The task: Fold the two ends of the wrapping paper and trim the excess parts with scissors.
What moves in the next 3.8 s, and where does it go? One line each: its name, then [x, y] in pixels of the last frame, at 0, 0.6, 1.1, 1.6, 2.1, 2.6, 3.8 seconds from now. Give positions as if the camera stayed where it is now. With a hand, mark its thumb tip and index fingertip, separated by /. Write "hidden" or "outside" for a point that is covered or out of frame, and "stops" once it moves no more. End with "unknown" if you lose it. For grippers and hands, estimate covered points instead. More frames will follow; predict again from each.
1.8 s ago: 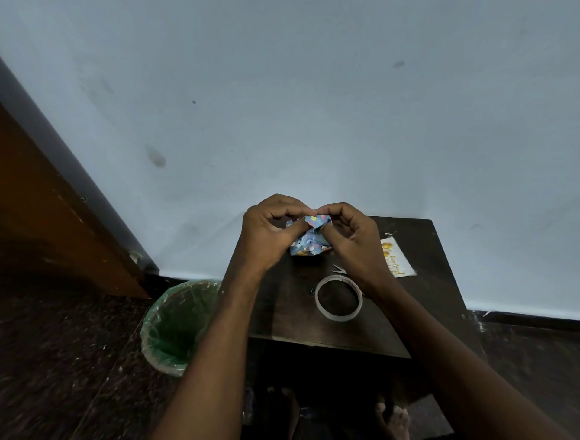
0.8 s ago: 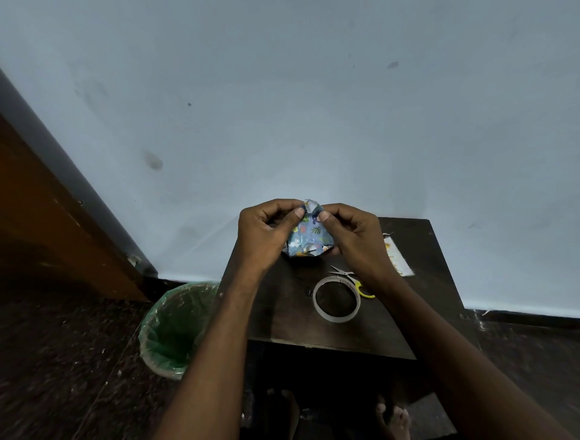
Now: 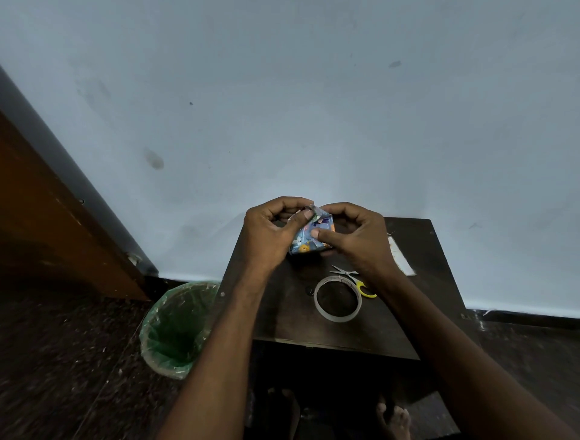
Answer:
left hand: [308, 212]/[309, 205] [300, 221]/[313, 208] [297, 217]/[314, 213] [313, 216]/[313, 207] [316, 217]/[314, 210] [310, 210]/[306, 199] [312, 216]/[308, 212]
right hand: [313, 232]/[320, 214] [332, 220]/[323, 213] [343, 218]/[328, 213] [327, 219]/[323, 208] [327, 219]/[325, 211] [320, 222]/[320, 209] [327, 221]/[319, 214]

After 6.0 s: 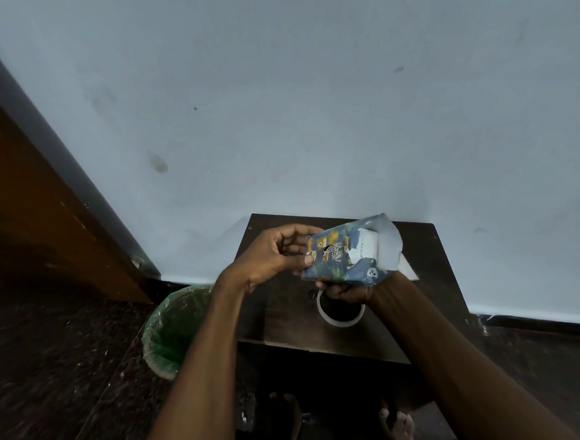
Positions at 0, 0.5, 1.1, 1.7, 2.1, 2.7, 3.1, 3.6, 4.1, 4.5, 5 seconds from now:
box in blue patterned wrapping paper: [346, 253] [311, 230] [298, 244] [297, 243] [298, 246] stops
left hand: [314, 258]/[318, 233] [296, 257]/[283, 251] [306, 267]/[294, 250] [312, 272]/[295, 241] [303, 252]/[296, 229] [294, 245]/[283, 226] [297, 243]/[287, 226] [303, 244]/[284, 223] [305, 247]/[284, 227] stops
right hand: [340, 256]/[327, 265] [337, 223]/[309, 245] [324, 237]/[317, 255] [317, 243]/[312, 224] [312, 249]/[313, 228] [305, 245]/[311, 226] [315, 242]/[308, 218] [318, 220]/[298, 212] [315, 221]/[307, 219] [320, 231]/[297, 222] [318, 223]/[304, 215]

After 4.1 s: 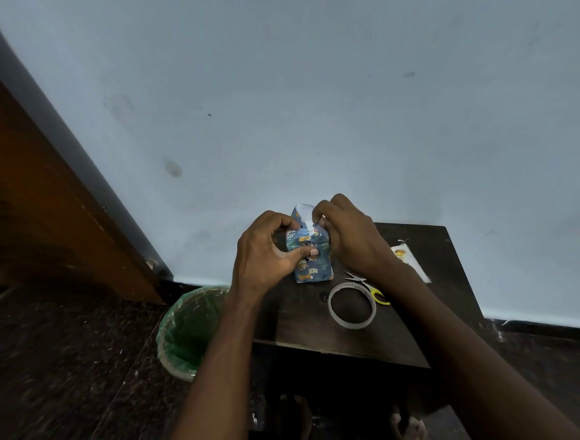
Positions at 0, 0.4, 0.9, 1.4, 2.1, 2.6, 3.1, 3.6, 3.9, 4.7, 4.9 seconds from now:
left hand: [316, 249]/[295, 230] [317, 247]/[296, 232] [315, 244]/[299, 231] [311, 236]/[301, 233] [310, 231]/[301, 234] [313, 238]/[303, 226] [313, 231]/[303, 225] [312, 231]/[300, 225] [312, 241]/[297, 228] [311, 228]/[300, 227] [312, 231]/[300, 220]
right hand: [325, 224]/[318, 222] [330, 234]/[307, 225] [328, 226]/[314, 217] [340, 231]/[316, 215] [325, 237]/[326, 233] [323, 242]/[316, 219] [322, 233]/[324, 226] [318, 239]/[328, 225] [321, 241]/[327, 228] [323, 232]/[330, 221] [324, 231]/[325, 224]

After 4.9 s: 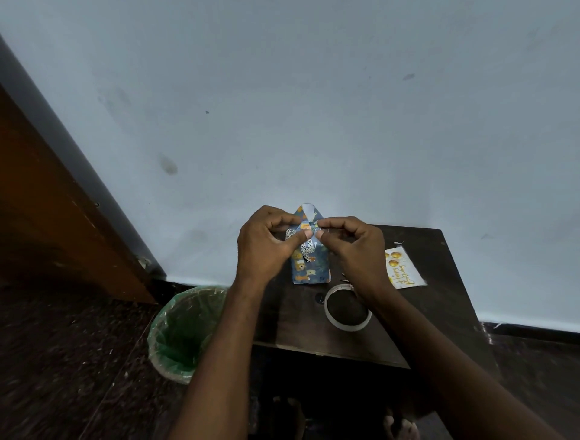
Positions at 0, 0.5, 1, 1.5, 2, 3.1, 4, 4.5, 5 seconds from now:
left hand: [310, 232]/[298, 221] [305, 233]/[300, 217] [304, 230]/[304, 224] [301, 222]/[302, 217] [303, 224]/[308, 217] [303, 238]/[304, 229] [314, 252]/[301, 237] [312, 248]/[300, 238] [312, 251]/[300, 228]
right hand: [322, 232]/[323, 225] [322, 235]/[313, 226] [323, 237]/[314, 226] [322, 239]/[309, 226] [321, 236]/[321, 226] [325, 233]/[317, 222] [322, 250]/[319, 238] stops

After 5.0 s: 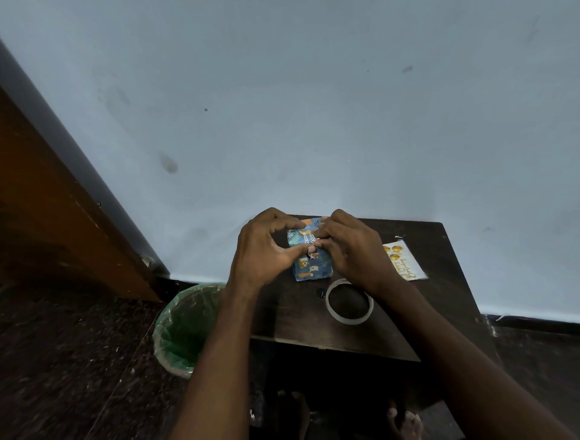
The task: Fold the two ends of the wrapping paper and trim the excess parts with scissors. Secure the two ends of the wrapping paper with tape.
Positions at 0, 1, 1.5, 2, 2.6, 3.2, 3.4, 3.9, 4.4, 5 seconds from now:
white and yellow greeting card: [403, 261] [403, 261] [403, 261] [403, 261] [398, 262] [394, 262] [393, 262] [391, 263] [395, 265] [408, 268]
left hand: [313, 246]/[301, 224] [307, 247]/[302, 226] [317, 244]/[304, 231] [319, 241]/[306, 229] [319, 229]/[301, 229] [309, 226]/[308, 231] [309, 226]/[311, 230] stops
right hand: [323, 242]/[321, 237] [319, 239]/[313, 237] [322, 244]/[321, 231] [326, 238]/[314, 234] [370, 251]/[355, 243] [405, 269]/[398, 263] [394, 273]/[392, 263] [408, 281]/[394, 260] [408, 275]/[405, 258] [360, 286]/[357, 289]

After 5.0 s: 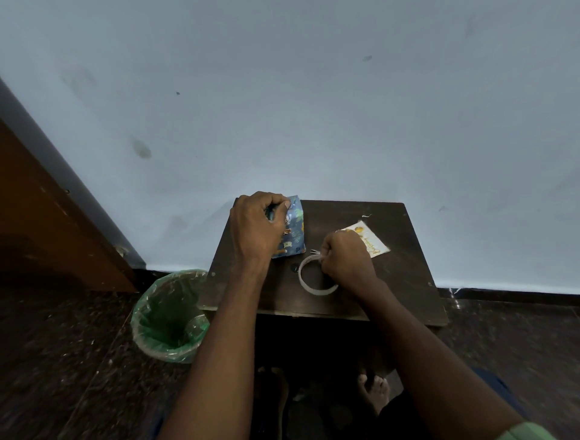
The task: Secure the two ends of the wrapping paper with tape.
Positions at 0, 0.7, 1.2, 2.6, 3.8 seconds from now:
roll of tape: [318, 274] [328, 230] [316, 226] [304, 223] [307, 232]
left hand: [284, 202]/[285, 204] [283, 206]/[295, 200] [297, 204]/[298, 205] [295, 190]/[295, 193] [305, 205]/[302, 192]
right hand: [329, 258]/[326, 261] [329, 213]/[319, 211] [323, 207]/[313, 203] [310, 212]/[297, 195] [320, 218]/[307, 223]

